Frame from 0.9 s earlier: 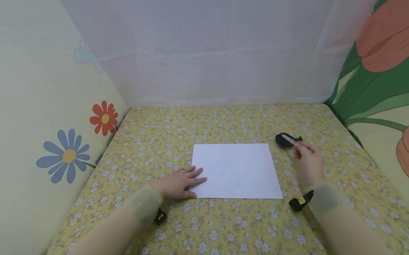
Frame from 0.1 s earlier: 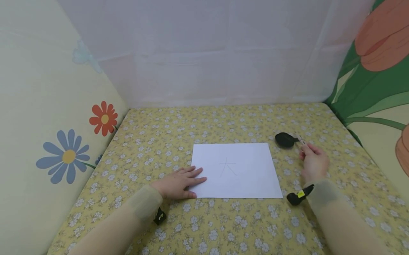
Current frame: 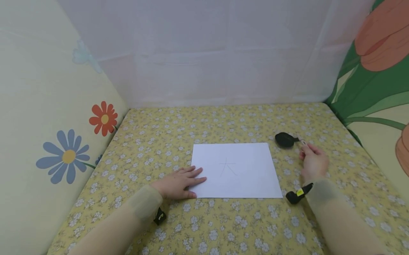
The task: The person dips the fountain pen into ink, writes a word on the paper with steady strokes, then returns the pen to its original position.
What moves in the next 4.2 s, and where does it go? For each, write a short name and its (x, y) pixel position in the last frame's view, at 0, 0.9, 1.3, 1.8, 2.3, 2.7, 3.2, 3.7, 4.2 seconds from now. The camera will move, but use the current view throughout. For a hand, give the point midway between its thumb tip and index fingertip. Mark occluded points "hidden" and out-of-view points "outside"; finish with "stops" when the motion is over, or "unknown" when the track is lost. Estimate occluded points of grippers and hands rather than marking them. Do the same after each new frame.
right hand: (298, 143) (296, 146) (295, 147) (295, 148) (294, 151) (295, 151) (296, 151) (292, 148) (272, 148)

